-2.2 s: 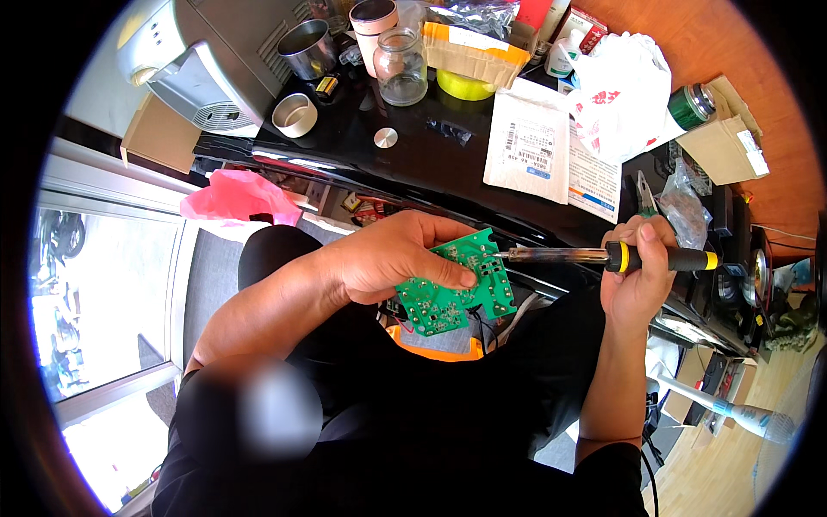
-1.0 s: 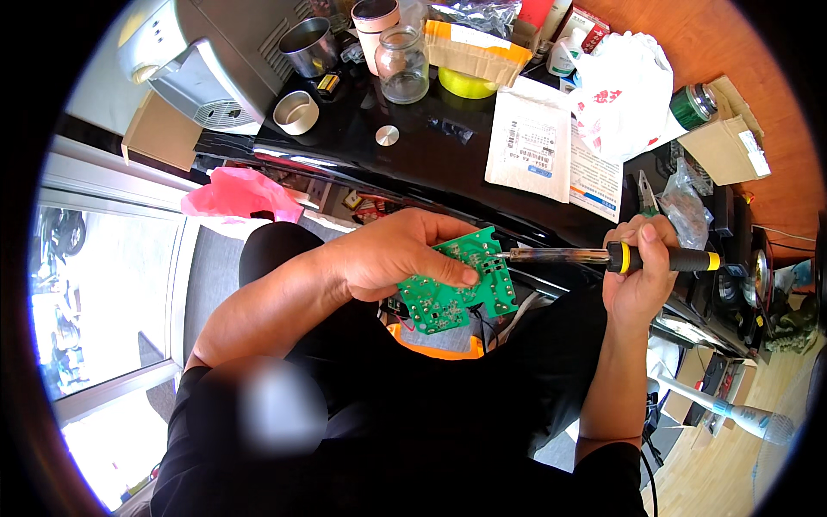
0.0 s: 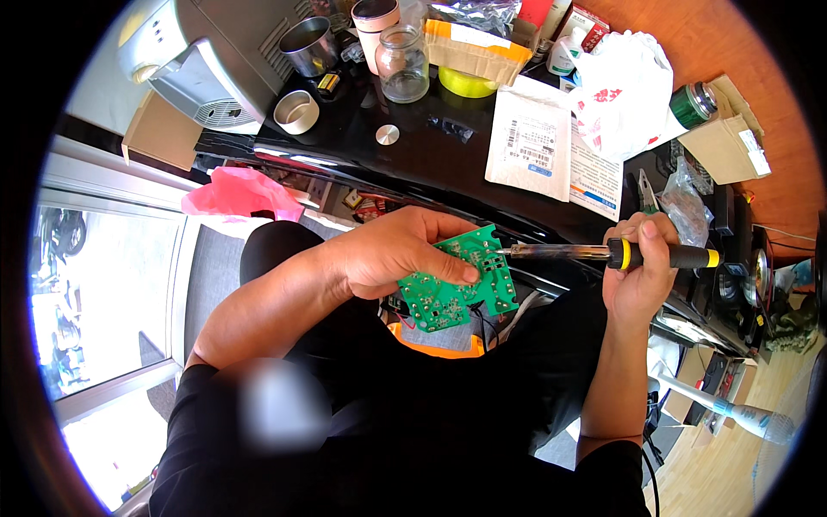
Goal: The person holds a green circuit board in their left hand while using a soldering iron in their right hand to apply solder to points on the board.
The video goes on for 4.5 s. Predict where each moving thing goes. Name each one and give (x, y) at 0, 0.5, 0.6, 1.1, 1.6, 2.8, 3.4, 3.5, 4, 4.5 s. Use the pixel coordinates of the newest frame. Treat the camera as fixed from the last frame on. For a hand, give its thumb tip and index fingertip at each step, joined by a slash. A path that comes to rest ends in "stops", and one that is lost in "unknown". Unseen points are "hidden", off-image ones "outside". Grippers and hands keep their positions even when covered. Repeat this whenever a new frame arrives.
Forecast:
green circuit board: (458, 279) (459, 278) (459, 279) (457, 278) (455, 278) (455, 264) (477, 254) (481, 255) (492, 244) (482, 246)
black and yellow soldering iron: (615, 253) (615, 254) (614, 255) (615, 254) (613, 255) (614, 238) hidden hidden hidden (648, 222)
right hand: (647, 227)/(639, 238) (646, 226)/(638, 237) (646, 229)/(637, 238) (645, 229)/(637, 240) (644, 227)/(636, 238) (655, 232)/(649, 228) (653, 222)/(666, 206) (652, 221)/(666, 208) (666, 224)/(674, 210) (662, 212)/(667, 195)

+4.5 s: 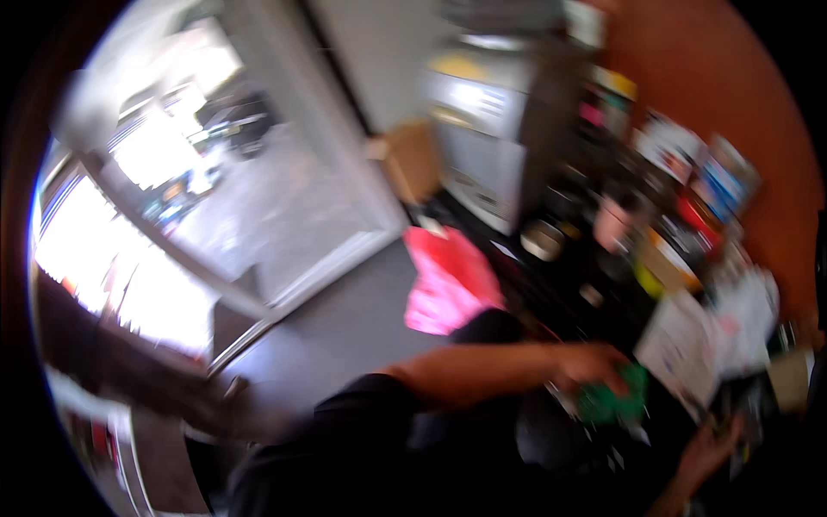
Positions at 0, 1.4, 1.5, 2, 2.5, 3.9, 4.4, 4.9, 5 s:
black and yellow soldering iron: (715, 424) (691, 407) stops
right hand: (727, 418)/(736, 406) (718, 392)/(704, 402) (717, 392)/(705, 402) (717, 388)/(705, 398) (716, 389)/(704, 404) stops

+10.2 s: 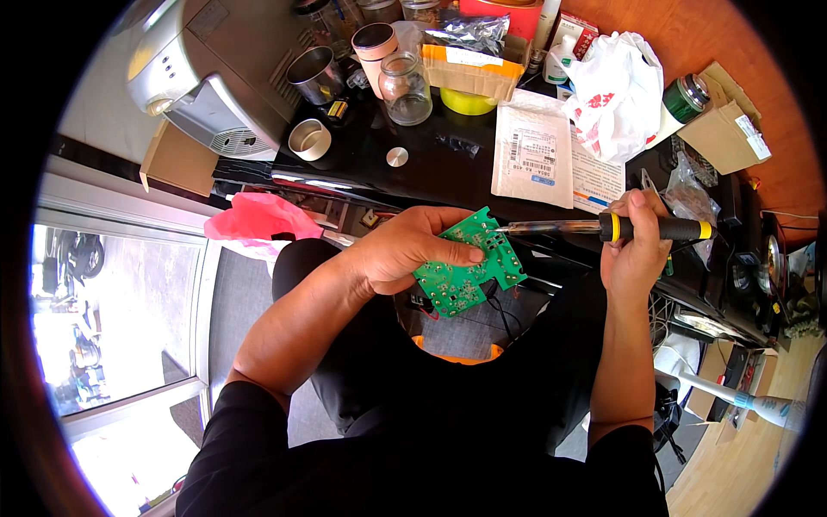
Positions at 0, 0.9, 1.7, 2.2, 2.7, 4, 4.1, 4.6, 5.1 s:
right hand: (636, 192)/(627, 215) (636, 194)/(628, 215) (636, 194)/(627, 215) (636, 193)/(628, 215) (635, 193)/(627, 215) (661, 199)/(644, 212) (660, 198)/(642, 211) (649, 190)/(632, 204) (649, 191)/(633, 207)

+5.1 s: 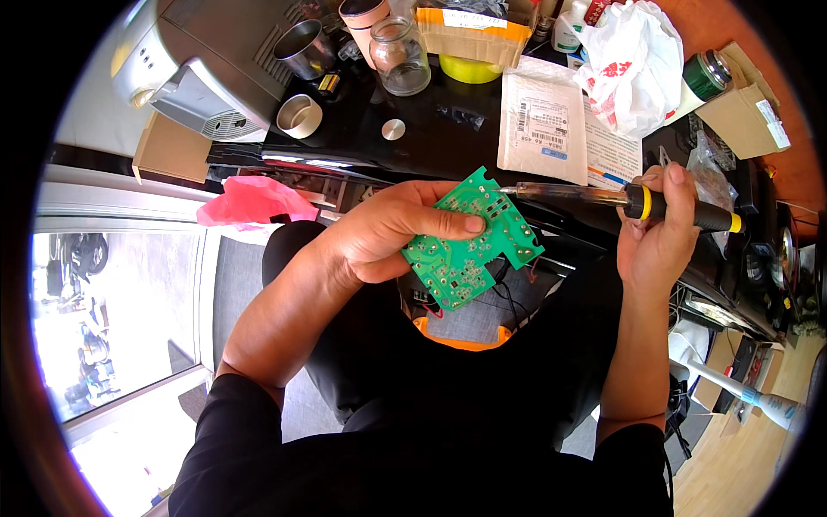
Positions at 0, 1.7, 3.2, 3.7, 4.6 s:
green circuit board: (470, 239) hidden (469, 229) (469, 225) (436, 195)
black and yellow soldering iron: (627, 199) (628, 197) (629, 186) (641, 186) (664, 187)
right hand: (676, 170)/(657, 186) (673, 168)/(656, 177) (682, 161)/(656, 169) (701, 168)/(672, 174) (709, 170)/(689, 183)

